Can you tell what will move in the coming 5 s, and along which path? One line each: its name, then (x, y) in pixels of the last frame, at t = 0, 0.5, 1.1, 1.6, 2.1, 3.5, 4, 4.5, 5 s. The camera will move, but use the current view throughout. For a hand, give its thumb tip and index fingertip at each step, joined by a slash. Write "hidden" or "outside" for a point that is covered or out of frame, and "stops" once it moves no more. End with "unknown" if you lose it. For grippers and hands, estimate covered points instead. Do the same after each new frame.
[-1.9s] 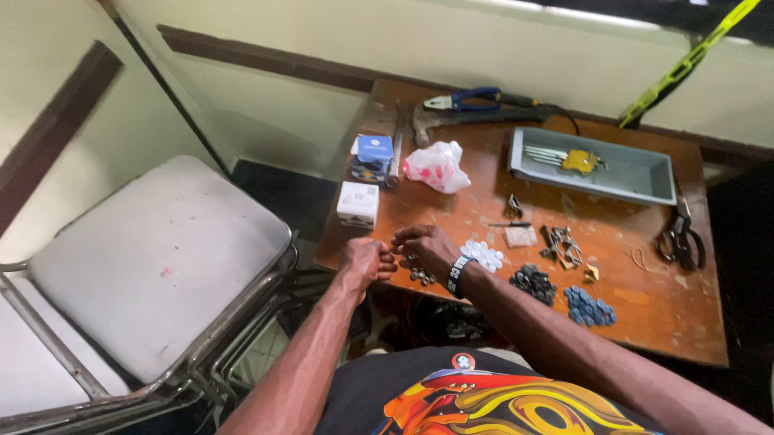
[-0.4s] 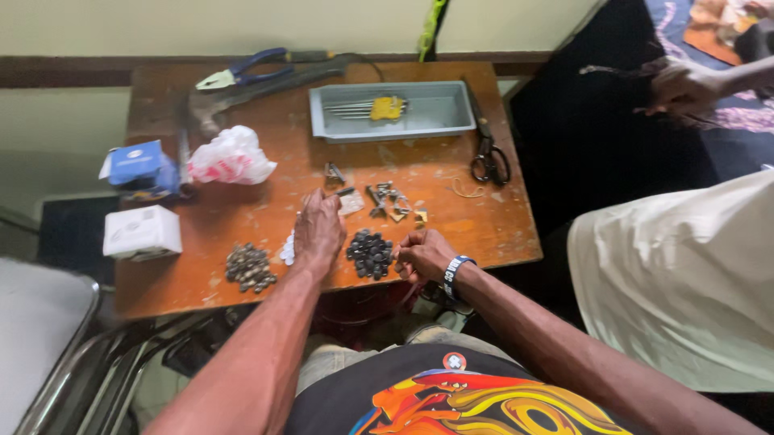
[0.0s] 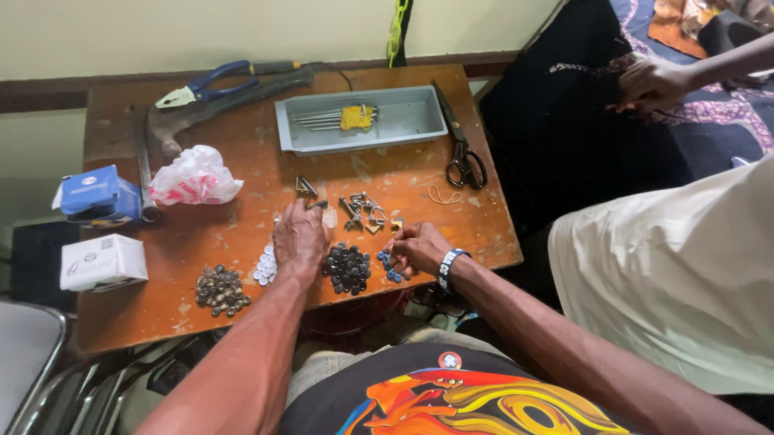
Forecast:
small clear plastic bag: (329, 217) (351, 210) (330, 209) (327, 209) (333, 207) (331, 224) (348, 217) stops
left hand: (314, 209)/(309, 208) (344, 217)/(340, 212) (325, 204)/(324, 207) (322, 208)/(326, 213) (333, 200)/(328, 208) (325, 220)/(325, 217) (332, 214)/(333, 210) (341, 216)/(340, 215) (340, 207)/(339, 207)
right hand: (393, 247)/(393, 250) (364, 205)/(364, 211) (336, 206)/(343, 210) (336, 210)/(346, 208) (338, 201)/(342, 200) (406, 216)/(406, 214) (414, 229)/(416, 224) (399, 227)/(406, 225) (406, 214)/(414, 213)

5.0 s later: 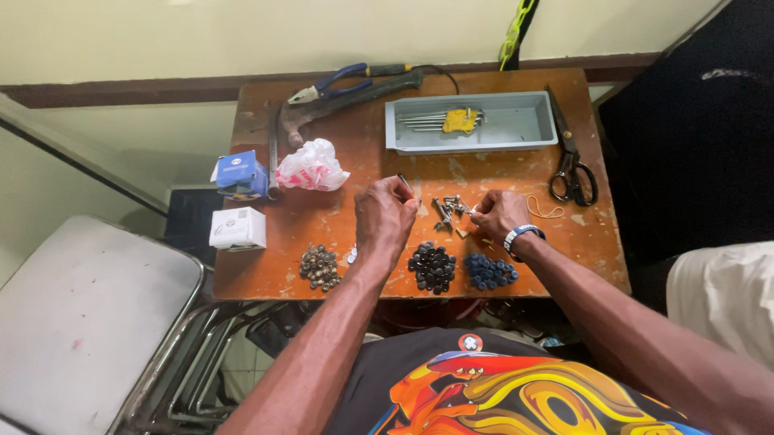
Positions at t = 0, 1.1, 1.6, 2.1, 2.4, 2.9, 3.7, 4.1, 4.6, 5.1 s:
small clear plastic bag: (421, 209) (422, 210) (429, 207) (427, 210) (427, 209) (440, 196) (447, 199) (448, 203) (450, 203) (448, 212)
long silver bolt: (470, 211) (448, 183) (484, 193) (470, 202) (458, 187) (444, 190) (448, 193) hidden hidden hidden
left hand: (412, 200)/(411, 200) (411, 200)/(411, 201) (422, 195)/(424, 196) (416, 195)/(421, 194) (421, 191)/(420, 189) (432, 191)/(433, 188) (440, 192)/(440, 187) (443, 194)/(442, 191) (446, 197)/(443, 193) (439, 206)/(438, 204)
right hand: (477, 215)/(486, 215) (466, 183)/(462, 180) (511, 198)/(490, 185) (504, 208)/(486, 190) (472, 186)/(471, 180) (452, 193)/(459, 186) (455, 193)/(455, 187) (455, 194)/(459, 195) (457, 195)/(461, 195) (452, 206)/(462, 210)

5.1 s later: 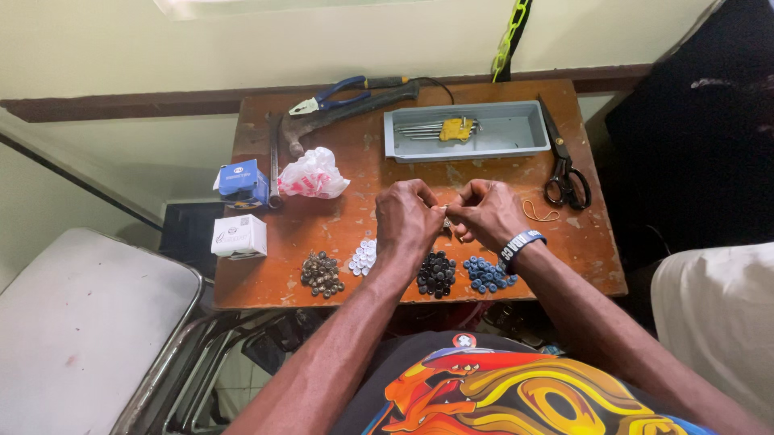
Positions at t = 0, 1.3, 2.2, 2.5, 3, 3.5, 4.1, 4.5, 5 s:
small clear plastic bag: (444, 214) (422, 216) (426, 219) (427, 217) (432, 212) (435, 206) (440, 205) stops
short thick silver bolt: hidden hidden hidden hidden (459, 202) (460, 200) (487, 190) (498, 172) (467, 193)
left hand: (434, 208)/(433, 206) (413, 216)/(416, 215) (417, 218)/(417, 216) (418, 217)/(419, 215) (424, 207)/(423, 209) (431, 198)/(427, 203) (434, 198)/(432, 200) stops
right hand: (447, 207)/(457, 211) (469, 209)/(466, 201) (468, 210)/(473, 204) (469, 211)/(476, 208) (463, 199)/(465, 199) (475, 198)/(456, 190) (508, 193)/(486, 184) (521, 165)/(498, 164) (475, 193)/(474, 189)

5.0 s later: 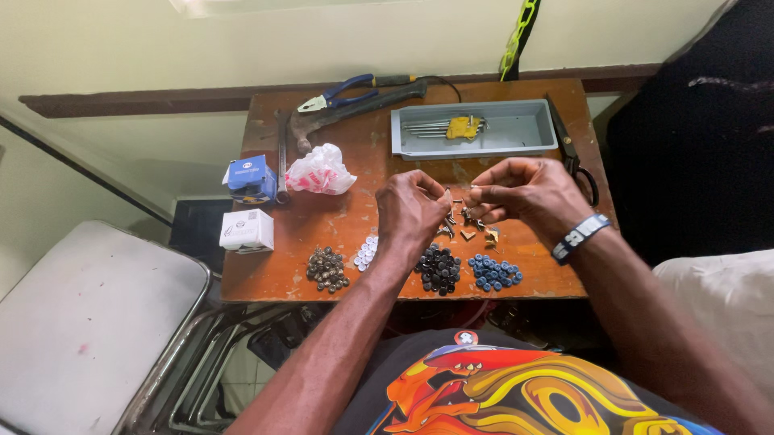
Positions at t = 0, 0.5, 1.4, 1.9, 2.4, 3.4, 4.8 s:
small clear plastic bag: (449, 202) (453, 199) (459, 204) (461, 207) (464, 207) (447, 217) (459, 200)
short thick silver bolt: (473, 190) (455, 194) hidden hidden hidden hidden hidden
thin metal screw: hidden hidden hidden hidden hidden (467, 206) (485, 174)
left hand: (440, 194)/(439, 194) (443, 198)/(446, 192) (450, 202)/(452, 196) (455, 202)/(452, 201) (456, 204)/(449, 203) (445, 214)/(440, 225) (457, 193)/(450, 201)
right hand: (481, 190)/(480, 186) (473, 203)/(457, 200) (469, 202)/(468, 201) (468, 203)/(470, 201) (475, 202)/(474, 203) (474, 201)/(474, 197) (504, 172)/(497, 163)

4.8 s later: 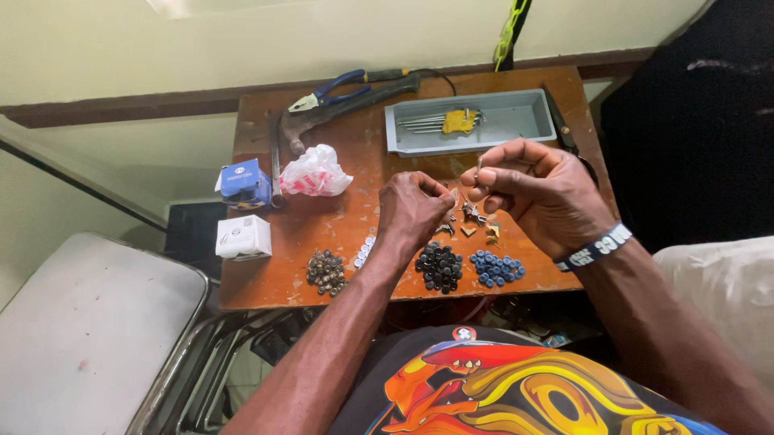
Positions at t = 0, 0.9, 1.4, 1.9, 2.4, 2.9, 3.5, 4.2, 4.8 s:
small clear plastic bag: (453, 198) (447, 200) (456, 202) (461, 207) (468, 215) (462, 213) (456, 212) (462, 214) (477, 199)
thin metal screw: (478, 172) (466, 188) (457, 196) hidden hidden hidden hidden hidden hidden
small dark screw: hidden hidden hidden hidden hidden hidden hidden (460, 182) (484, 167)
left hand: (452, 191)/(445, 199) (438, 194)/(437, 199) (452, 200)/(445, 200) (459, 203)/(451, 206) (454, 210)/(453, 214) (453, 207)/(453, 216) (451, 212)/(450, 217) (454, 208)/(453, 215) (475, 197)/(467, 201)
right hand: (497, 170)/(491, 160) (479, 185)/(476, 185) (470, 194)/(467, 196) (471, 202)/(471, 200) (476, 208)/(478, 213) (484, 206)/(485, 209) (459, 186)/(465, 177) (463, 178)/(466, 180) (501, 169)/(492, 152)

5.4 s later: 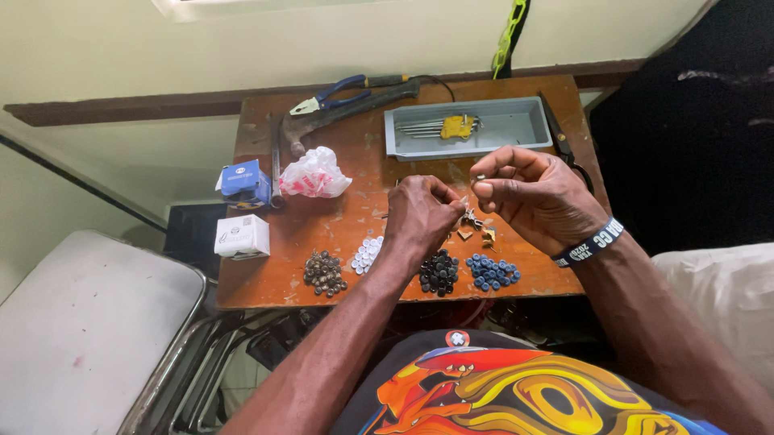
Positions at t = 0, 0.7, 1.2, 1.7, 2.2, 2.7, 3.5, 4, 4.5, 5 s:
small clear plastic bag: (466, 205) (467, 199) (472, 204) (473, 208) (474, 209) (473, 208) (452, 214) (446, 221) (444, 226) (462, 206)
small dark screw: (479, 178) (485, 188) (475, 201) hidden hidden hidden hidden hidden hidden hidden
short dark screw: hidden hidden hidden hidden hidden hidden hidden hidden (457, 208) (474, 201)
left hand: (460, 201)/(455, 206) (459, 196)/(456, 199) (467, 205)/(462, 204) (471, 210)/(462, 209) (472, 208)/(463, 206) (469, 206)/(463, 204) (445, 214)/(441, 219) (438, 220)/(435, 221) (438, 225)/(434, 228) (455, 203)/(453, 205)
right hand: (493, 182)/(481, 169) (496, 190)/(498, 184) (483, 203)/(484, 196) (479, 209)/(485, 202) (477, 205)/(483, 202) (482, 207)/(482, 213) (484, 228)/(484, 233) (458, 221)/(467, 215) (461, 211)/(463, 208) (489, 202)/(483, 206)

